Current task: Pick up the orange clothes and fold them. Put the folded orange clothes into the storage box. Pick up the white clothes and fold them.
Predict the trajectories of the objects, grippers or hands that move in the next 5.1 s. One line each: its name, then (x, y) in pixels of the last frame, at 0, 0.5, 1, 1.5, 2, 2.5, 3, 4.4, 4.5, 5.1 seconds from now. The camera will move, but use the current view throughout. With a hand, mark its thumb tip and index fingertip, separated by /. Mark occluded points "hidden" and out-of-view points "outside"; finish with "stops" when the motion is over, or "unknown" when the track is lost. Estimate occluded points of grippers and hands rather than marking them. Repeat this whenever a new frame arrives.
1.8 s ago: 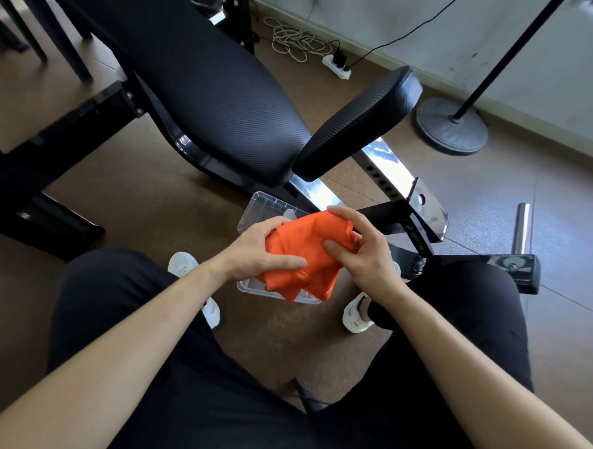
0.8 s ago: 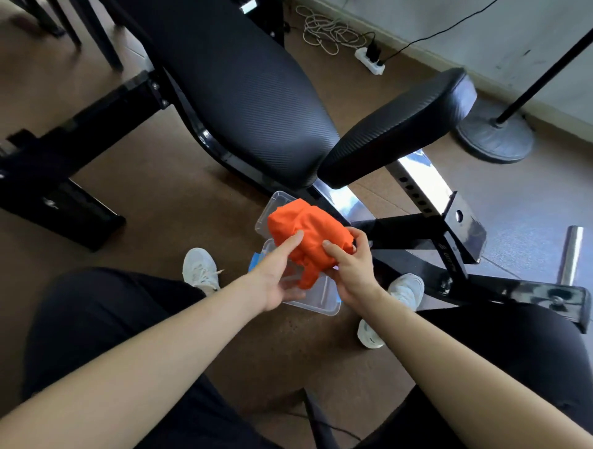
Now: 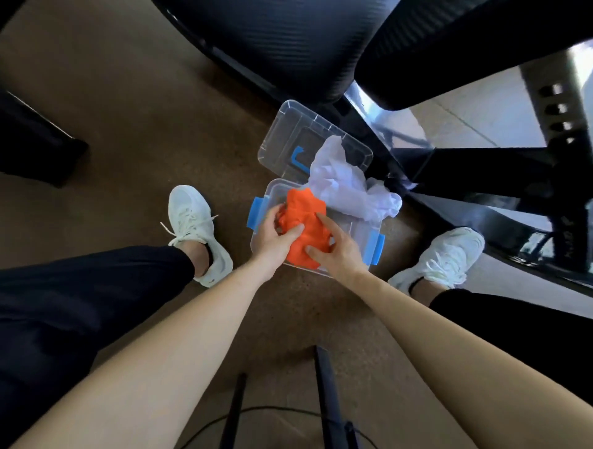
orange garment: (304, 225) (297, 217) (285, 230) stops
white garment: (348, 185) (348, 185) (348, 185) (324, 173) (387, 196) hidden hidden hidden hidden hidden
left hand: (306, 221)/(289, 205) (292, 220)/(288, 204) (263, 226)/(256, 208) (257, 225)/(252, 213) (301, 213)/(297, 187) (395, 282)/(382, 292) outside unknown
right hand: (308, 245)/(321, 211) (292, 235)/(304, 213) (330, 207)/(328, 197) (349, 182)/(350, 178) (394, 174)/(389, 161) (537, 312)/(490, 276) outside unknown

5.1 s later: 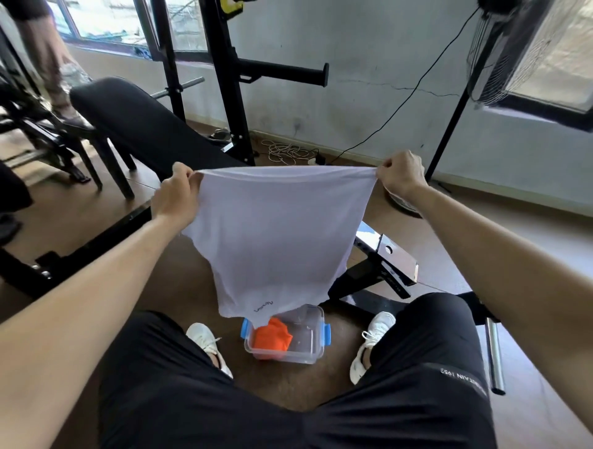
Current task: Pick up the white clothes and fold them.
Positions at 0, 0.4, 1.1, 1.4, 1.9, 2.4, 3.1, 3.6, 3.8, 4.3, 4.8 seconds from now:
white garment: (281, 239) (288, 264) (306, 271) (312, 272) (293, 268) (300, 279) (305, 306) (312, 293) (317, 290) (324, 263) (314, 221)
left hand: (197, 172)/(188, 179) (226, 226)/(207, 236) (221, 264)/(217, 274) (220, 284)/(224, 274) (211, 226)/(213, 241) (230, 226)/(229, 235) (302, 254)/(303, 255) (273, 253)/(278, 249) (315, 307)/(293, 251) (285, 235)/(281, 244) (260, 144)/(260, 157)
right hand: (389, 171)/(381, 179) (394, 197)/(383, 195) (392, 203)/(385, 196) (404, 201)/(398, 196) (391, 216)/(397, 224) (369, 221)/(374, 230) (304, 259)/(302, 250) (325, 250)/(321, 244) (330, 239)/(326, 236) (367, 202)/(364, 201) (371, 177)/(363, 173)

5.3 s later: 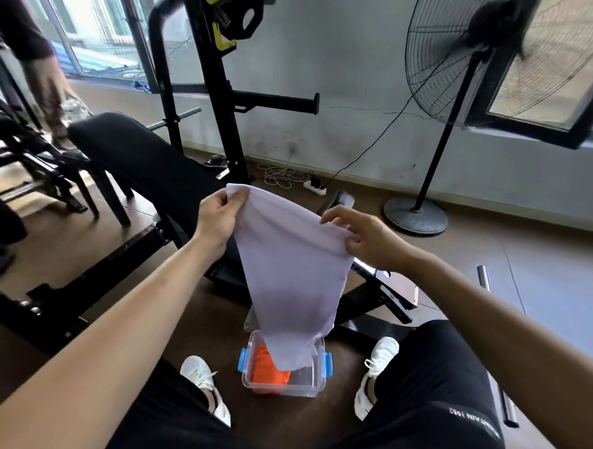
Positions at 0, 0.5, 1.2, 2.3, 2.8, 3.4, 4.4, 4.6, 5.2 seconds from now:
white garment: (292, 273) (298, 290) (293, 272) (313, 290) (349, 267) (342, 262) (317, 281) (308, 291) (313, 281)
left hand: (245, 188)/(246, 204) (246, 193)/(244, 208) (275, 209)/(273, 217) (317, 283)/(316, 256) (343, 327)/(324, 282) (307, 292)/(306, 286) (295, 206)/(298, 217) (308, 209)/(310, 213) (290, 216)/(296, 208)
right hand: (360, 241)/(322, 225) (342, 242)/(324, 241) (315, 231)/(312, 211) (319, 231)/(307, 221) (370, 191)/(363, 191) (383, 179)/(380, 180) (345, 234)/(341, 221) (334, 243)/(324, 222) (322, 237)/(310, 235)

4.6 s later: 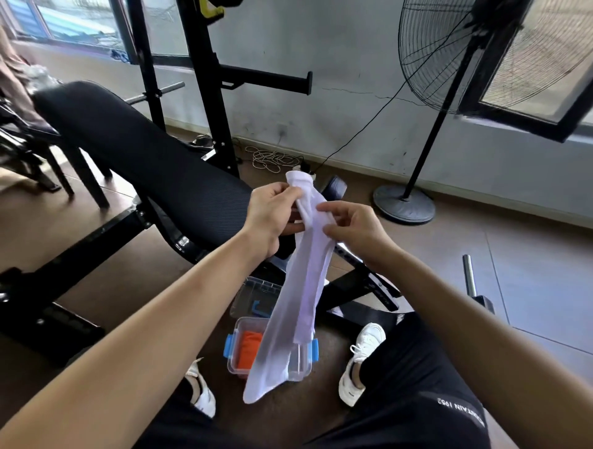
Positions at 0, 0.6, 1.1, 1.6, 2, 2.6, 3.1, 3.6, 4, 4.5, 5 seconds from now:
white garment: (298, 282) (305, 272) (313, 267) (312, 254) (317, 267) (277, 307) (297, 312) (311, 314) (291, 318) (274, 326) (297, 324)
left hand: (300, 195)/(302, 200) (281, 202)/(288, 193) (307, 255)/(301, 270) (315, 273)/(304, 283) (305, 271)/(306, 270) (272, 284)/(281, 272) (270, 287)/(276, 277) (291, 293)/(282, 290) (279, 301)/(283, 284) (266, 285)/(268, 284) (307, 290)/(297, 291)
right hand: (327, 232)/(317, 210) (314, 226)/(302, 223) (341, 212)/(330, 197) (341, 197)/(332, 181) (359, 208)/(352, 208) (292, 306)/(291, 298) (298, 294)/(302, 292) (323, 290)/(321, 271) (310, 298)/(302, 266) (285, 297)/(288, 293) (307, 301)/(302, 280)

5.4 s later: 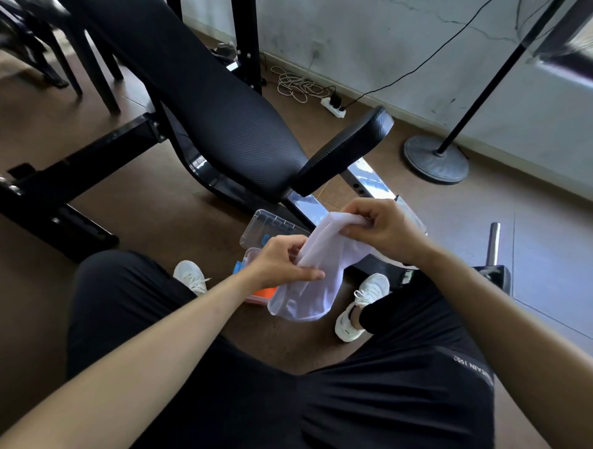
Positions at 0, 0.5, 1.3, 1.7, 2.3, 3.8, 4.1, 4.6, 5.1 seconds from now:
white garment: (316, 267) (363, 221) (308, 264) (294, 268) (302, 282) (299, 276) (310, 268) (322, 261) (312, 267)
left hand: (323, 274)/(316, 255) (317, 259)/(305, 266) (283, 255)/(285, 260) (294, 242)/(299, 260) (290, 272)/(299, 262) (296, 260)/(289, 249) (309, 268)/(305, 253) (306, 274)/(323, 260) (314, 283)/(313, 242)
right hand: (342, 230)/(340, 227) (413, 177)/(416, 174) (341, 241)/(337, 241) (297, 275)/(294, 266) (317, 274)/(319, 239) (328, 279)/(311, 260) (316, 263)/(313, 258) (321, 259)/(326, 252) (329, 262)/(327, 247)

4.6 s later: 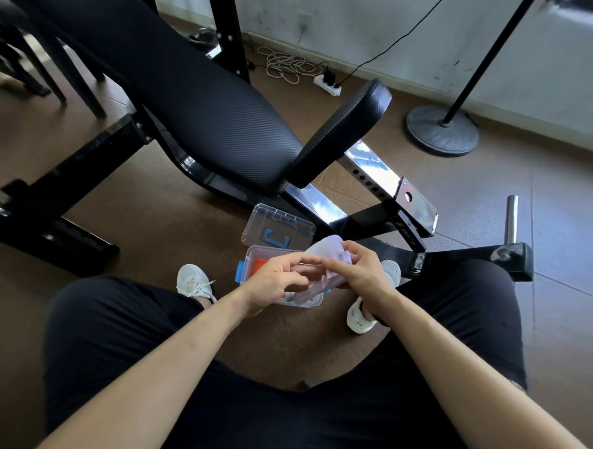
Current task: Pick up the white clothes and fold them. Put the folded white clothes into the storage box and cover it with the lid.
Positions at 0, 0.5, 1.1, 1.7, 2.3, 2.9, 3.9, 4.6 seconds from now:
white garment: (322, 264) (311, 273) (310, 286) (290, 276) (303, 280) (303, 280) (296, 276) (296, 276)
clear lid with blue handle: (278, 230) (278, 230) (278, 230) (278, 230) (278, 230) (278, 230) (278, 227) (267, 222)
left hand: (305, 279)/(323, 262) (315, 290)/(311, 243) (310, 297)/(312, 262) (293, 280)/(290, 261) (307, 289)/(300, 269) (308, 294)/(312, 274) (252, 232)/(253, 227) (240, 227)/(233, 220)
right hand: (320, 261)/(326, 252) (329, 265)/(326, 248) (322, 271)/(319, 259) (313, 279)/(313, 259) (318, 293)/(320, 259) (318, 294)/(319, 258) (301, 241)/(303, 239) (297, 235)/(303, 228)

